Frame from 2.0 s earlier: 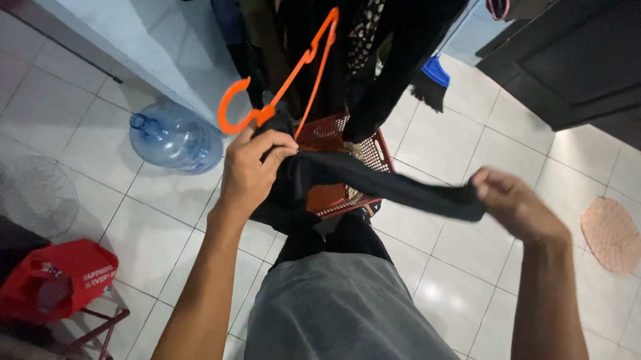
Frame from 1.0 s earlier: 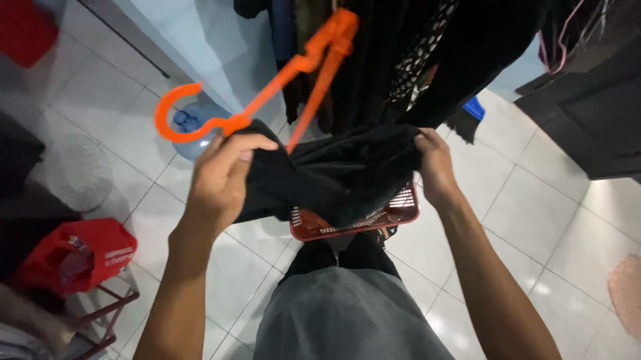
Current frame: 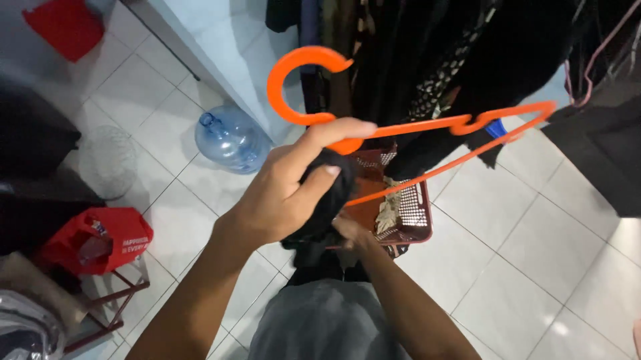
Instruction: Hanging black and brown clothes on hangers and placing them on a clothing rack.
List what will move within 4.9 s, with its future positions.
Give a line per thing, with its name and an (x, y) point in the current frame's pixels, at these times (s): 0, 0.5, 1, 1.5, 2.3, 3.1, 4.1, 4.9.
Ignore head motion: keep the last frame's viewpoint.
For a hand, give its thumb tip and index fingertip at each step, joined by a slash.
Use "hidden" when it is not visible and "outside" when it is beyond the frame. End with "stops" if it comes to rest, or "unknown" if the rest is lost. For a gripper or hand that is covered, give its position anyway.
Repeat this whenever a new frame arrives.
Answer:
orange plastic hanger: (347, 146) (311, 152) (390, 153) (434, 158) (489, 148) (578, 153) (549, 230) (575, 256)
black garment: (319, 210) (338, 194) (381, 191) (391, 207) (416, 175) (468, 185) (446, 252) (485, 275)
left hand: (327, 166)/(367, 128) (295, 168)/(326, 139) (360, 164)/(395, 149) (416, 159)/(416, 152) (362, 200)/(368, 195) (396, 208)/(397, 206) (408, 194)/(410, 203) (475, 231)/(479, 239)
right hand: (324, 213)/(328, 207) (404, 158)/(404, 158) (451, 140)/(450, 141) (447, 162)/(444, 161) (465, 137)/(464, 158) (550, 131)/(533, 152) (510, 227)/(563, 217) (538, 243)/(558, 234)

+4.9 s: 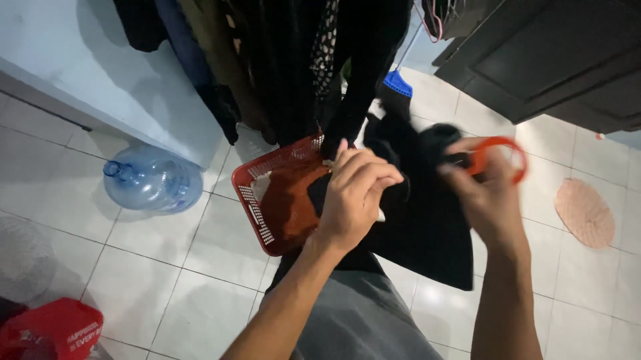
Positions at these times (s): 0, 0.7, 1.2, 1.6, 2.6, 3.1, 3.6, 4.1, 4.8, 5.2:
orange plastic hanger: (475, 165) (456, 145) (360, 132) (313, 133) (221, 158) (269, 188) (276, 169) (302, 148) (323, 122) (291, 141)
black garment: (416, 210) (437, 205) (355, 191) (320, 184) (276, 204) (280, 205) (289, 198) (322, 186) (321, 172) (287, 168)
left hand: (392, 175)/(398, 182) (419, 174)/(422, 183) (343, 158)/(348, 164) (302, 156)/(302, 161) (215, 183)/(213, 184) (263, 200)/(258, 202) (257, 194)/(246, 203) (297, 198)/(295, 194) (309, 179)/(311, 171) (317, 175)/(317, 173)
right hand: (447, 167)/(457, 153) (445, 161)/(448, 133) (382, 180)/(409, 162) (319, 202)/(321, 192) (355, 247)/(357, 248) (370, 190)/(370, 171) (307, 190)/(296, 184) (352, 159)/(342, 142) (365, 158)/(348, 142) (326, 179)/(321, 172)

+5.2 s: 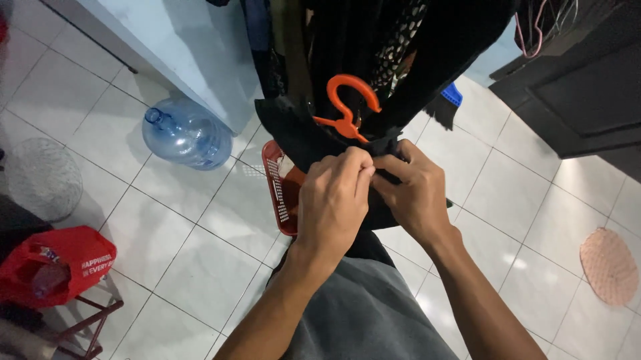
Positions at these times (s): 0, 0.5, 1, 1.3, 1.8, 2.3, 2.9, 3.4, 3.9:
orange plastic hanger: (347, 128) (393, 105) (431, 123) (432, 125) (381, 143) (384, 129) (330, 161) (317, 87) (422, 83)
black garment: (335, 155) (352, 137) (394, 169) (395, 173) (384, 171) (365, 156) (337, 165) (356, 145) (424, 119)
left hand: (367, 169)/(369, 168) (383, 170)/(372, 158) (368, 219)/(363, 211) (353, 222)/(346, 218) (381, 151)/(366, 109) (384, 138)/(378, 133) (334, 168)/(329, 157) (313, 77)/(311, 78) (437, 97)/(428, 74)
right hand: (371, 174)/(368, 166) (384, 163)/(386, 159) (440, 146)/(444, 145) (443, 144)/(448, 141) (403, 169)/(408, 160) (380, 187)/(385, 171) (381, 100)/(372, 99) (423, 134)/(426, 125) (459, 93)/(459, 86)

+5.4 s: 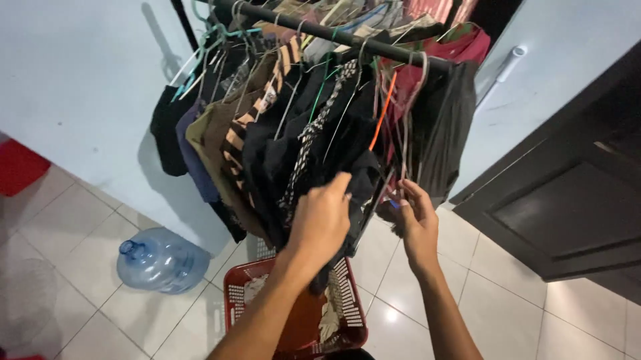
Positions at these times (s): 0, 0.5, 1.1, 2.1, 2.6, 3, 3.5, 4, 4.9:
orange plastic hanger: (377, 135) (372, 96) (368, 104) stops
black garment: (353, 205) (363, 195) (200, 248) stops
rust-brown garment: (302, 320) (302, 320) (302, 320) (302, 320) (302, 320) (301, 228) (298, 308) (291, 295) (281, 262)
left hand: (342, 196)/(349, 180) (340, 149)/(346, 133) (352, 163)/(351, 130) (248, 323)/(253, 301) (206, 316)/(207, 304) (255, 295)/(257, 296) (234, 336)/(243, 327) (182, 283)/(190, 278) (127, 286)/(133, 235)
right hand: (404, 201)/(406, 181) (380, 188)/(405, 157) (396, 231)/(405, 208) (340, 305)/(331, 309) (281, 299)/(279, 295) (272, 312)/(271, 292) (286, 331)/(284, 318) (274, 295)/(274, 292) (247, 255)/(261, 226)

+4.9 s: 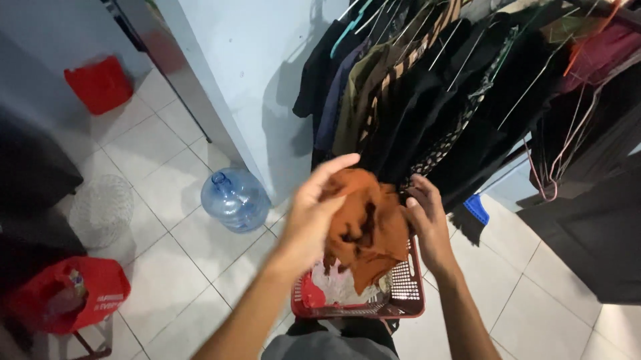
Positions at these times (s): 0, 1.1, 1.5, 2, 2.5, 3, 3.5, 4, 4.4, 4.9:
rust-brown garment: (363, 225) (312, 230) (310, 240) (277, 278) (360, 255) (311, 275) (323, 243) (387, 251) (446, 241) (432, 211)
left hand: (337, 201)/(352, 155) (241, 165)/(236, 135) (308, 203)/(319, 163) (231, 231)/(246, 209) (330, 262)/(326, 268) (309, 220)/(324, 216) (272, 248)/(268, 247) (366, 259)/(374, 245) (392, 220)/(387, 239) (373, 191)/(371, 184)
right hand: (410, 201)/(417, 178) (375, 311)/(363, 306) (317, 231)/(347, 200) (316, 242)/(319, 242) (381, 237)/(380, 218) (324, 273)/(329, 279) (348, 211)/(345, 209) (400, 217)/(384, 213) (413, 244)/(410, 240) (405, 248)/(407, 253)

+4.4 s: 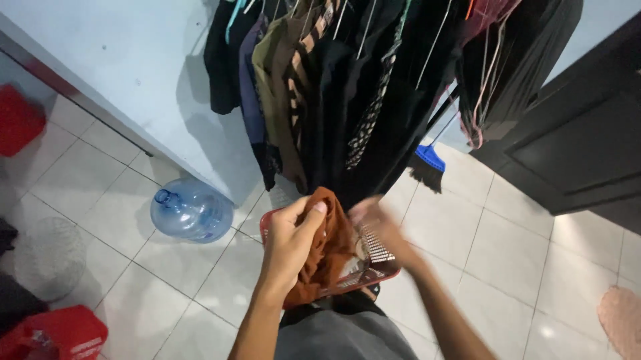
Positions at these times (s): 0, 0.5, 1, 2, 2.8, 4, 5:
rust-brown garment: (322, 248) (316, 213) (400, 218) (332, 245) (343, 271) (286, 289) (288, 289)
left hand: (320, 206)/(318, 227) (300, 179)/(300, 171) (391, 229)/(366, 222) (287, 230)/(275, 230) (317, 272)/(325, 254) (302, 307)/(291, 305) (246, 258)/(250, 263)
right hand: (359, 218)/(357, 214) (354, 222)/(358, 226) (390, 168)/(397, 187) (374, 215)/(367, 215) (367, 250)/(353, 239) (315, 258)/(316, 281) (335, 280)/(320, 269)

